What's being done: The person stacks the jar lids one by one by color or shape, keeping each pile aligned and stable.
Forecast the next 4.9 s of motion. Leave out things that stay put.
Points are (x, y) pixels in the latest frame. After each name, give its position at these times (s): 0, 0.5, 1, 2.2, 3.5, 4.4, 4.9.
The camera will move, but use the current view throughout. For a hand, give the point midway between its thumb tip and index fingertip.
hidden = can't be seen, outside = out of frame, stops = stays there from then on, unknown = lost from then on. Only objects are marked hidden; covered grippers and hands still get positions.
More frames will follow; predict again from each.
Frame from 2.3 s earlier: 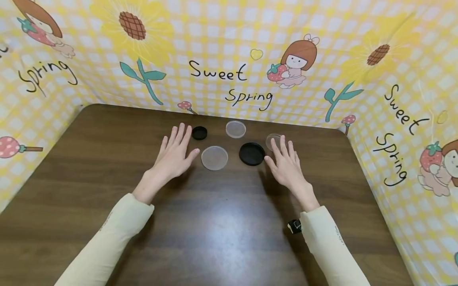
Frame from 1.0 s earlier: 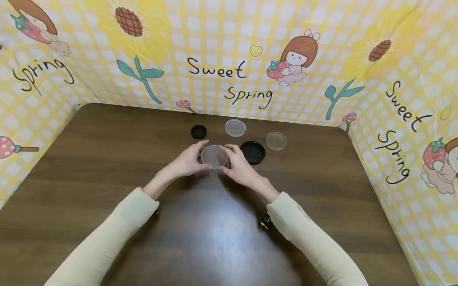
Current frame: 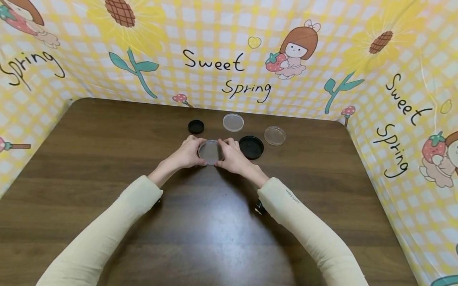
large clear plastic lid: (210, 152) (210, 156) (212, 163) (213, 173) stops
left hand: (200, 151) (199, 155) (198, 162) (201, 172) (201, 164) (217, 132) (223, 123)
right hand: (210, 151) (208, 155) (210, 162) (215, 172) (216, 169) (232, 133) (236, 123)

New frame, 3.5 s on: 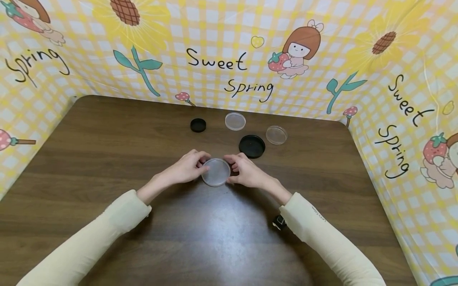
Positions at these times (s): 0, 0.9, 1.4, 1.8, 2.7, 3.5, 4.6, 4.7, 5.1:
frosted plastic lid: (235, 121) (235, 121) (235, 121) (237, 120) (236, 121) (234, 120) (229, 135) (228, 136) (224, 148)
left hand: (203, 163) (219, 131) (225, 122) (226, 118) (226, 121) (224, 121) (216, 135) (216, 137) (212, 148)
right hand: (218, 168) (234, 131) (238, 122) (236, 121) (233, 120) (231, 121) (227, 135) (226, 137) (223, 149)

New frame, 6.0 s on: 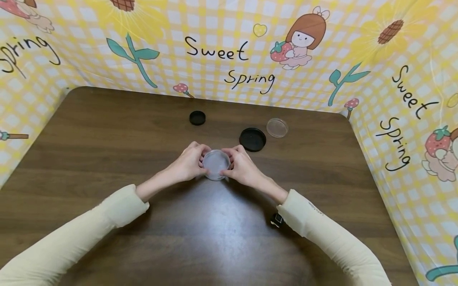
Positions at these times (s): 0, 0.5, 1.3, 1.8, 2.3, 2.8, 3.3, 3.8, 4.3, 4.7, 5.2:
left hand: (203, 162) (203, 164) (204, 164) (205, 164) (205, 163) (202, 159) (214, 153) (230, 137) (244, 125) (256, 123) (264, 122)
right hand: (214, 162) (214, 164) (212, 164) (211, 163) (211, 163) (211, 161) (219, 156) (241, 145) (267, 135) (275, 131) (274, 127)

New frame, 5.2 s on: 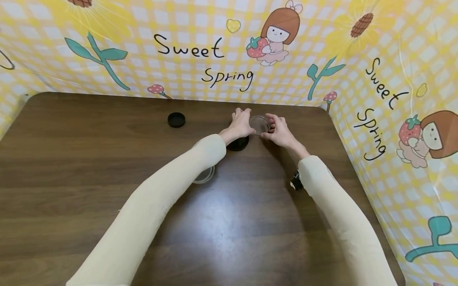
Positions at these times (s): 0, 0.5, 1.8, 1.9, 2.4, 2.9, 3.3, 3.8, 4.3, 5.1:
transparent plastic lid: (259, 125) (259, 123) (256, 123) (256, 123) (248, 126) (241, 130) (233, 135) (220, 141) (209, 152) (198, 166)
left hand: (246, 120) (248, 125) (245, 122) (244, 123) (237, 125) (227, 130) (220, 134) (206, 142) (194, 153) (183, 167)
right hand: (256, 125) (255, 124) (253, 124) (253, 124) (247, 126) (239, 131) (232, 135) (219, 142) (208, 152) (197, 165)

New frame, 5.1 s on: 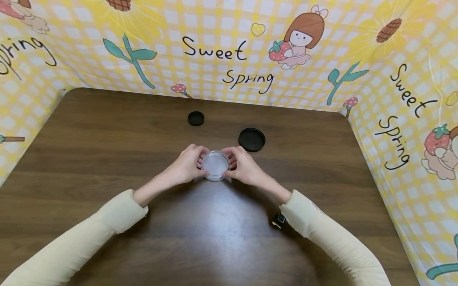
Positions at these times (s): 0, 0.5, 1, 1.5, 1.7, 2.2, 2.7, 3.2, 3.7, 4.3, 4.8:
large black lid: (252, 140) (252, 140) (252, 140) (252, 140) (252, 140) (252, 140) (252, 140) (254, 139) (254, 139) (256, 146) (256, 157)
left hand: (202, 164) (200, 164) (201, 164) (200, 161) (201, 155) (217, 143) (238, 136) (242, 135) (241, 138) (242, 146) (242, 156)
right hand: (215, 163) (214, 163) (214, 163) (214, 161) (219, 156) (247, 141) (258, 139) (252, 137) (253, 137) (255, 145) (256, 157)

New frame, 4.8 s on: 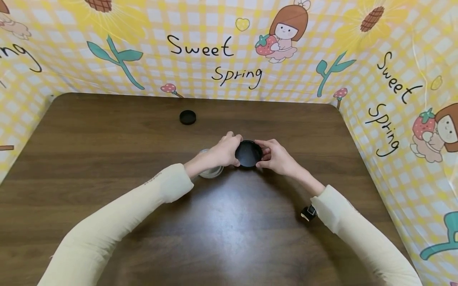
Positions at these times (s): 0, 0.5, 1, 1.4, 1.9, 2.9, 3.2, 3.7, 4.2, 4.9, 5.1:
large black lid: (248, 153) (252, 160) (257, 163) (257, 164) (256, 165) (252, 165) stops
left hand: (234, 153) (237, 159) (241, 162) (241, 162) (240, 164) (237, 149) (228, 141) (199, 128) (177, 118) stops
right hand: (248, 153) (252, 159) (257, 162) (257, 162) (255, 162) (253, 155) (247, 148) (226, 135) (207, 127) (187, 116) (183, 116)

